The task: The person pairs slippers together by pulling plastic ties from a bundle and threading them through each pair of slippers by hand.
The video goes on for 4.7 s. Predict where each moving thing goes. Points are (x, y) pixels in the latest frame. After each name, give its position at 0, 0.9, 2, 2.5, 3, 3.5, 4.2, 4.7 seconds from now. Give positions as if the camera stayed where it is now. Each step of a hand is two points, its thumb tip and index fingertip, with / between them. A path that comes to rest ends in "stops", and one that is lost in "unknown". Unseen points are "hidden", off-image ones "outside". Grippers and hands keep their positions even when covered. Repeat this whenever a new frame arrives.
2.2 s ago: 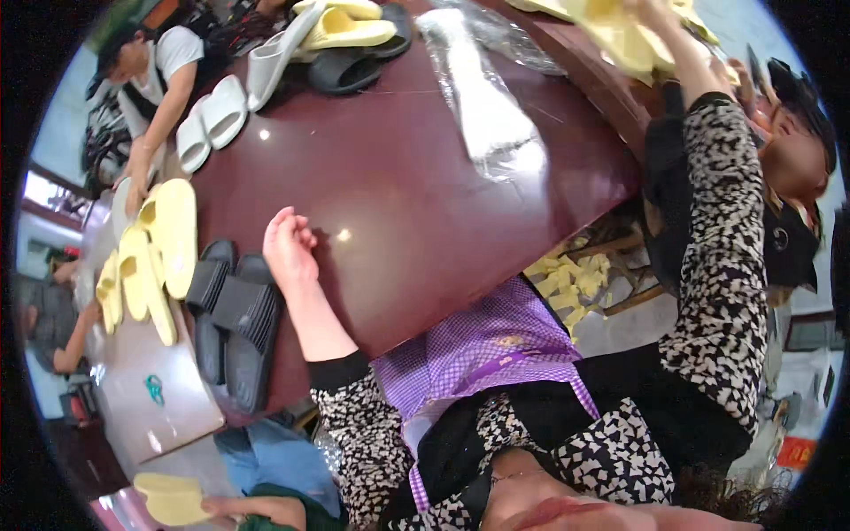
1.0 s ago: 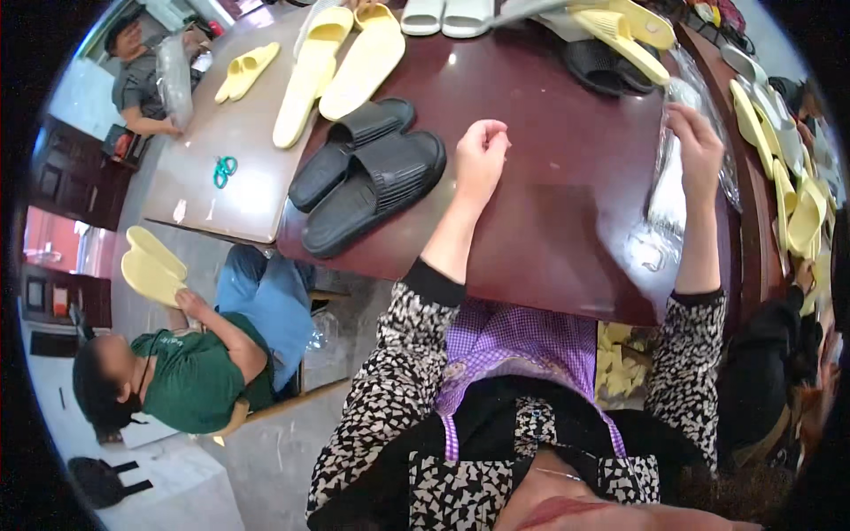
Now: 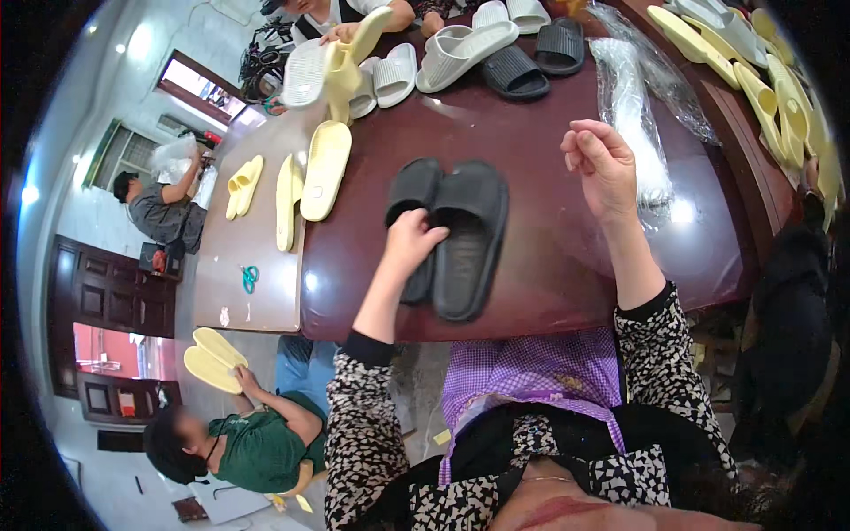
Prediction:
pair of black slippers: (449, 234) (527, 219) stops
thin clear plastic tie: (571, 129) (474, 192) (513, 214) (524, 311) (520, 250) (522, 245) (542, 197) (542, 198)
left hand: (443, 232)/(423, 220) (506, 205)/(504, 198) (487, 226)/(488, 220) (496, 286)/(501, 279) (491, 247)/(499, 235) (490, 252)/(495, 240) (513, 201)/(513, 199) (511, 199)/(511, 198)
right hand: (583, 134)/(572, 124) (523, 195)/(521, 190) (544, 210)/(542, 206) (572, 285)/(569, 280) (555, 242)/(552, 240) (558, 227)/(556, 227) (593, 190)/(585, 178) (576, 152)/(581, 153)

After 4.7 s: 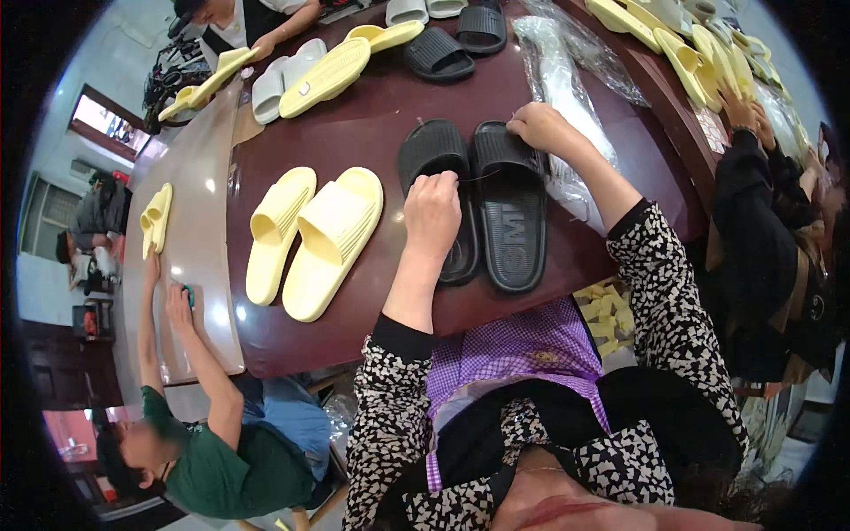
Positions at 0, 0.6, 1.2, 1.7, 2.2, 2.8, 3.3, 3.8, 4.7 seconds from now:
pair of black slippers: (475, 199) (475, 199) (475, 199) (471, 242) (468, 257) stops
thin clear plastic tie: (483, 177) (486, 178) (486, 177) (419, 147) (416, 169) (415, 153) (413, 161) (412, 162) (418, 173)
left hand: (453, 182)/(453, 180) (461, 181)/(460, 178) (466, 180)/(465, 179) (410, 169)/(402, 153) (426, 177)/(425, 159) (404, 163)/(407, 160) (402, 162)/(404, 162) (405, 164)/(407, 163) (410, 173)/(411, 169)
right hand: (513, 125)/(516, 126) (491, 109)/(484, 94) (453, 113)/(451, 113) (431, 142)/(426, 139) (424, 164)/(420, 162) (434, 154)/(432, 152) (432, 160)/(432, 157) (431, 162)/(431, 160) (430, 168)/(427, 167)

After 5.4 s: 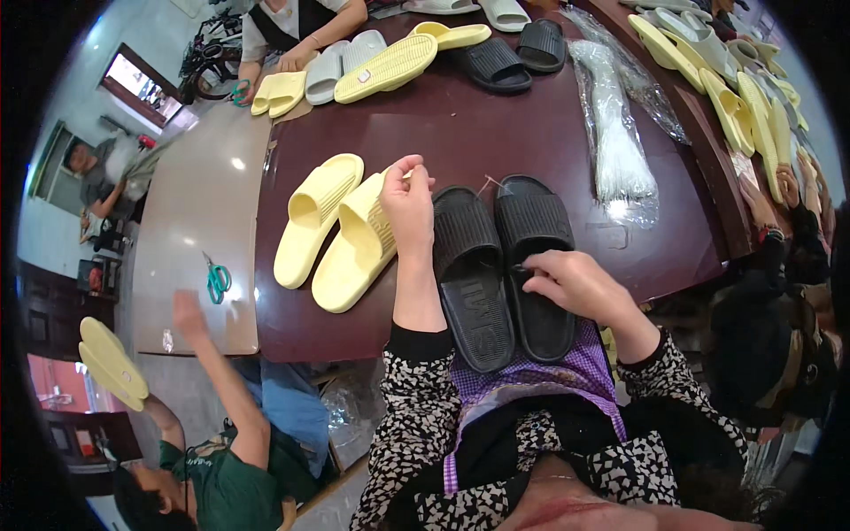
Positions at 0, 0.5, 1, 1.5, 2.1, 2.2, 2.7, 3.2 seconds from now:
pair of black slippers: (506, 269) (541, 238) (728, 80) (755, 149) stops
pair of yellow slippers: (340, 230) (340, 230) (340, 230) (346, 218) (465, 194) (470, 195) (471, 199) (485, 188)
left hand: (422, 165)/(424, 160) (391, 160)/(391, 151) (406, 170)/(408, 160) (322, 220)/(311, 209) (469, 186)/(453, 187) (472, 185)/(455, 187) (469, 185)/(450, 191) (492, 182)/(485, 171)
right hand: (528, 282)/(533, 271) (510, 225)/(529, 229) (741, 52)/(745, 54) (616, 198)/(608, 194) (587, 224)/(582, 218) (590, 224)/(583, 219) (601, 200)/(605, 193) (617, 195)/(616, 186)

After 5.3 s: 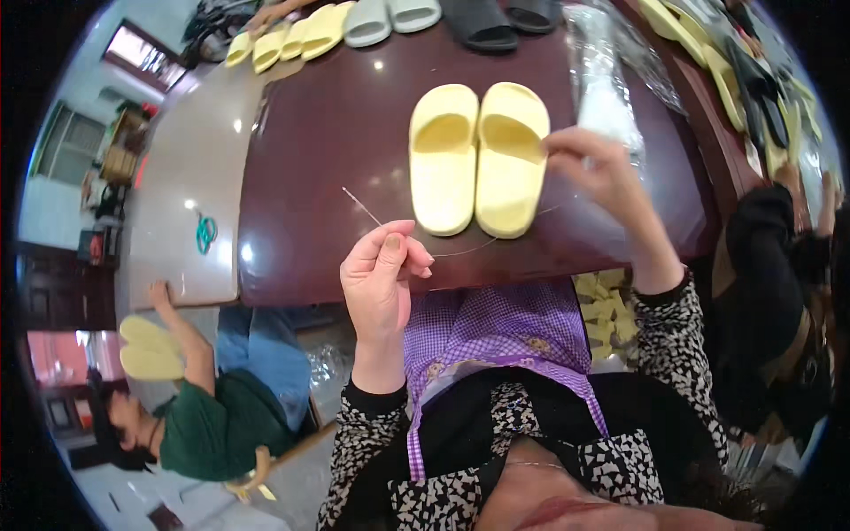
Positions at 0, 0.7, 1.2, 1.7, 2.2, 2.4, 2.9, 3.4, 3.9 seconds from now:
thin clear plastic tie: (449, 254) (481, 148) (570, 212) (516, 269) (504, 217) (494, 185) (499, 159) (547, 88) (459, 74)
left hand: (392, 239)/(407, 225) (500, 223)/(512, 209) (501, 244)/(505, 233) (489, 276)/(495, 267) (473, 226)/(475, 221) (465, 200)/(465, 197) (463, 160)/(462, 160) (459, 169)/(459, 166) (467, 174)/(468, 171)
right hand: (563, 162)/(558, 146) (531, 196)/(524, 190) (590, 158)/(586, 153) (540, 230)/(541, 235) (527, 184)/(527, 190) (514, 170)/(511, 174) (551, 143)/(544, 141) (541, 106)/(541, 104) (480, 85)/(477, 78)

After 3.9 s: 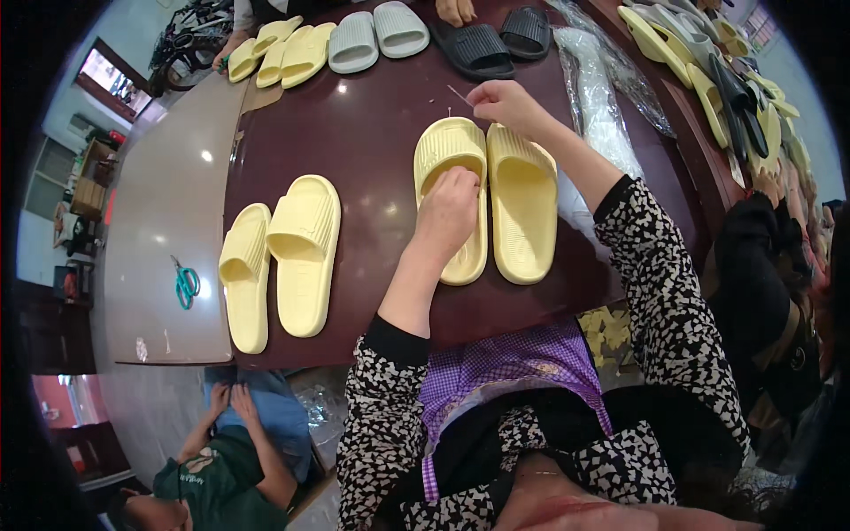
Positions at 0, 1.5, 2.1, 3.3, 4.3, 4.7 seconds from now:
pair of yellow slippers: (486, 199) (486, 199) (510, 247) stops
thin clear plastic tie: (460, 96) (445, 110) (445, 134) (457, 155) (465, 162) (465, 168)
left hand: (473, 189)/(474, 186) (437, 158)/(438, 146) (448, 159)/(450, 155) (442, 153)/(441, 150) (458, 166)/(459, 161) (458, 170)/(459, 167)
right hand: (476, 107)/(472, 100) (459, 119)/(454, 117) (466, 140)/(461, 138) (482, 163)/(474, 160) (480, 164)/(477, 163) (477, 167)/(476, 166)

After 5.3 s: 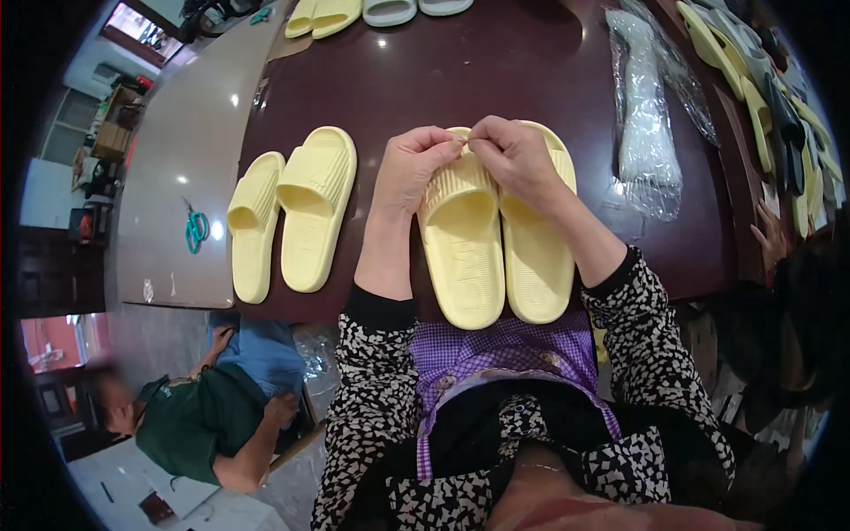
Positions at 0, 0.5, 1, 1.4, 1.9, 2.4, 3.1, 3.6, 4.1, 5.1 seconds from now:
pair of yellow slippers: (498, 226) (498, 228) (504, 218) (503, 208) (560, 183) (771, 100) hidden hidden hidden hidden
thin clear plastic tie: hidden hidden hidden hidden hidden hidden (655, 185) (639, 253) (639, 299) (531, 281)
left hand: (456, 144)/(458, 140) (448, 131)/(452, 128) (413, 123)/(415, 117) (402, 124)/(402, 118) unknown
right hand: (477, 141)/(477, 141) (494, 118)/(493, 113) (503, 216)/(521, 209) (494, 201)/(515, 203) (562, 165)/(570, 166) (769, 78)/(775, 78) (656, 194)/(662, 190) (648, 281)/(650, 273) (664, 332)/(665, 322) (632, 159)/(633, 125)

